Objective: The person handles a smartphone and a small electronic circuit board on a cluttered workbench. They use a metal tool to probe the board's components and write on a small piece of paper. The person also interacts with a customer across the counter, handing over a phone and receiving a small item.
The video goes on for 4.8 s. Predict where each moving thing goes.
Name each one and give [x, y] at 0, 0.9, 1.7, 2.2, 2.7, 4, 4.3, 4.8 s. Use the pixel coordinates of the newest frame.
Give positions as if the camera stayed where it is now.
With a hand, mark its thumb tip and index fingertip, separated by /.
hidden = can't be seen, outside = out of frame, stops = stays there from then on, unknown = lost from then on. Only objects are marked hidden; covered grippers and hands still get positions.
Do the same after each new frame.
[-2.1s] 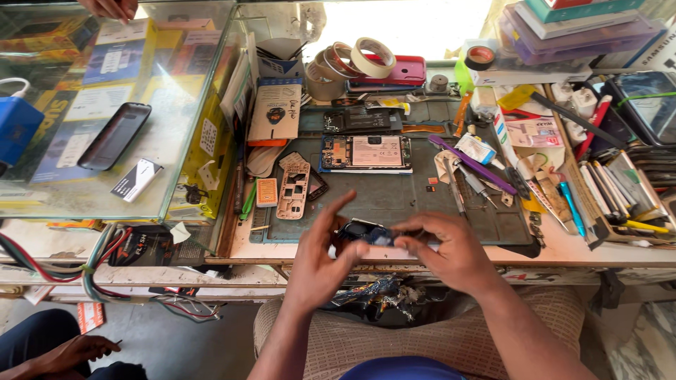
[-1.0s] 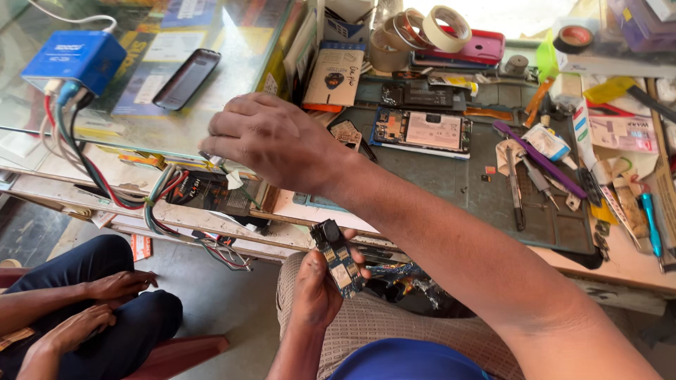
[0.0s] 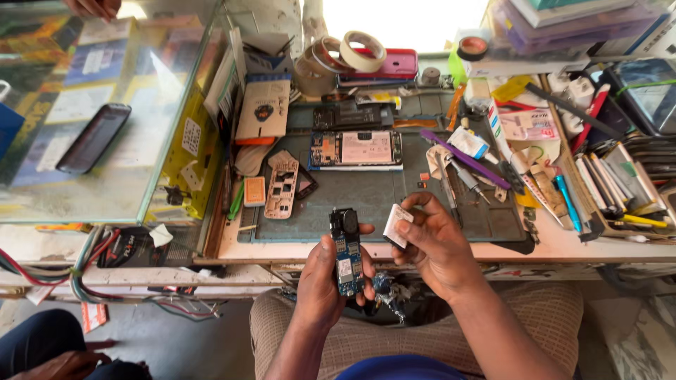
blue phone circuit board with small screen: [346, 253] [375, 266] [370, 267] [369, 265] [369, 264] [389, 271] [393, 275] [371, 259]
small white phone battery: [397, 226] [379, 268] [373, 270] [373, 268] [374, 269] [396, 277] [405, 286] hidden
left hand: [322, 235]/[367, 229] [359, 262]/[387, 263] [363, 257]/[382, 267] [359, 253]/[383, 265] [359, 255]/[384, 261] [390, 278]/[406, 270] [393, 286]/[408, 274] [375, 268]/[381, 254]
right hand: [405, 226]/[404, 210] [394, 264]/[393, 248] [378, 276]/[373, 243] [376, 278]/[371, 245] [380, 312]/[369, 248] [393, 322]/[397, 250] [395, 321]/[403, 260] [402, 328]/[397, 243]

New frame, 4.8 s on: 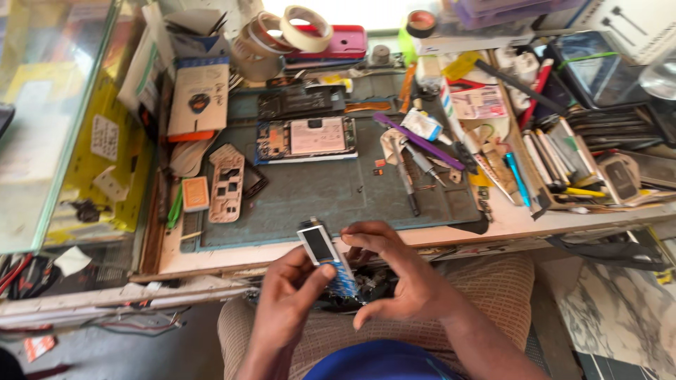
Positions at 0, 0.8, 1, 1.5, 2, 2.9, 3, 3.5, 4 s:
blue phone circuit board with small screen: [326, 260] [313, 201] [312, 202] [313, 199] [311, 199] [319, 200] stops
metal tweezers: [494, 179] [494, 179] [494, 179] [479, 166] [501, 186] [373, 239] [370, 240] stops
left hand: [332, 269]/[337, 252] [317, 212]/[307, 216] stops
right hand: [363, 329]/[351, 242] [496, 168]/[496, 155] [506, 172]/[508, 161] [485, 180]/[490, 163] [501, 190]/[507, 179] [352, 236]/[356, 222] [351, 235]/[354, 223] [346, 233]/[349, 223] [345, 234]/[348, 222]

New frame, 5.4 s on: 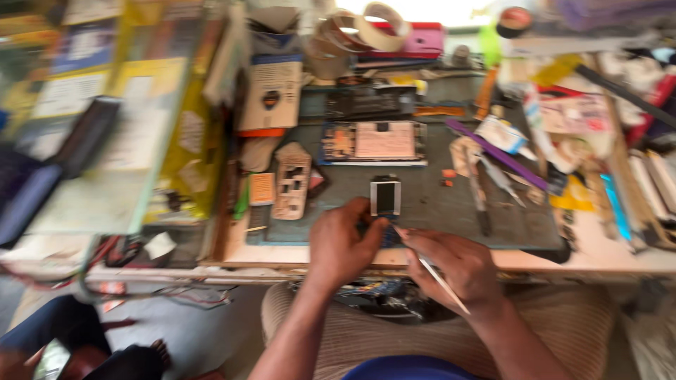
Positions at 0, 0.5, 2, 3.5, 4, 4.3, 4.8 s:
blue phone circuit board with small screen: [386, 209] [382, 209] [384, 209] [370, 205] [405, 208] [431, 234] [434, 236]
metal tweezers: [433, 271] [429, 267] [429, 268] [445, 274] [450, 284] [453, 287] [456, 287]
left hand: [385, 222]/[369, 223] [381, 221]/[367, 225] [382, 220]/[371, 225] [377, 211]/[376, 209] [400, 213]/[405, 213] [426, 239]/[436, 235] [427, 241]/[437, 237]
right hand: [407, 254]/[407, 236] [406, 249]/[407, 235] [404, 247]/[405, 235] [420, 248]/[424, 235] [423, 256]/[429, 241] [422, 257]/[430, 239] [416, 253]/[432, 242]

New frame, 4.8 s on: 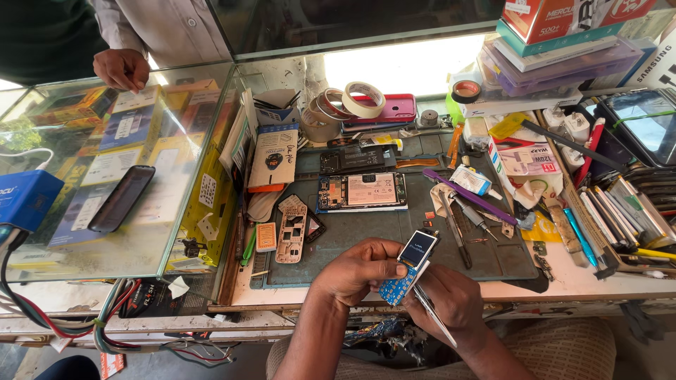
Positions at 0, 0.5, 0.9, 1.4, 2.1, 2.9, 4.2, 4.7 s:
blue phone circuit board with small screen: [409, 267] [408, 265] [405, 265] [398, 262] [358, 232] stops
metal tweezers: [433, 313] [432, 313] [431, 312] [429, 310] [421, 303] stops
left hand: [402, 271]/[413, 269] [402, 270]/[413, 269] [398, 269]/[408, 267] [393, 266]/[403, 265] [361, 238]/[360, 243] [361, 242]/[358, 244] stops

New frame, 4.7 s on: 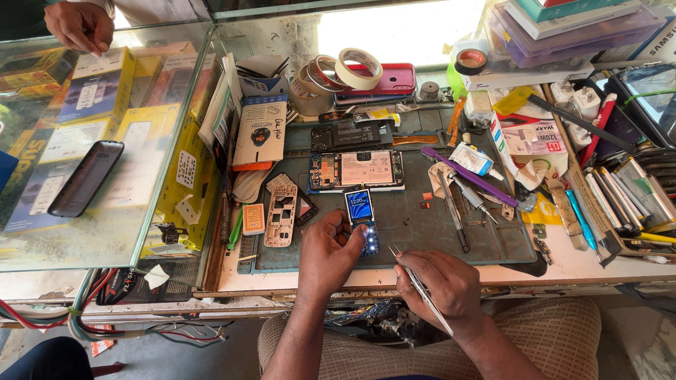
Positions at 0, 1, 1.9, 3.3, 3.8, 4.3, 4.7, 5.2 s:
metal tweezers: [421, 291] [421, 289] [422, 290] [439, 284] [500, 346] [442, 271] [456, 278] [449, 263]
right hand: [397, 267]/[402, 257] [398, 268]/[403, 257] [398, 268]/[402, 257] [415, 280]/[409, 251] [497, 336]/[515, 262] [419, 260]/[413, 232] [442, 277]/[405, 271] [425, 253]/[410, 230]

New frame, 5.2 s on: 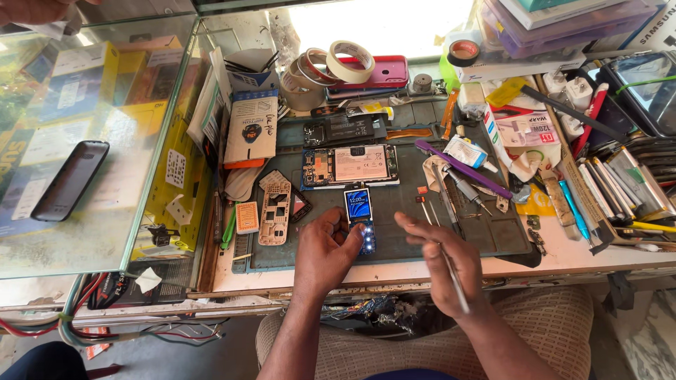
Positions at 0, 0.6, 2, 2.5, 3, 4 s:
metal tweezers: [446, 256] [442, 259] [405, 273] [405, 275] stops
left hand: [361, 227]/[352, 235] [359, 225]/[353, 232] [361, 225]/[359, 222] stops
right hand: [422, 248]/[406, 225] [456, 264]/[405, 223] [380, 266]/[381, 250] [381, 267]/[383, 252] [381, 268]/[383, 255] [384, 268]/[387, 256]

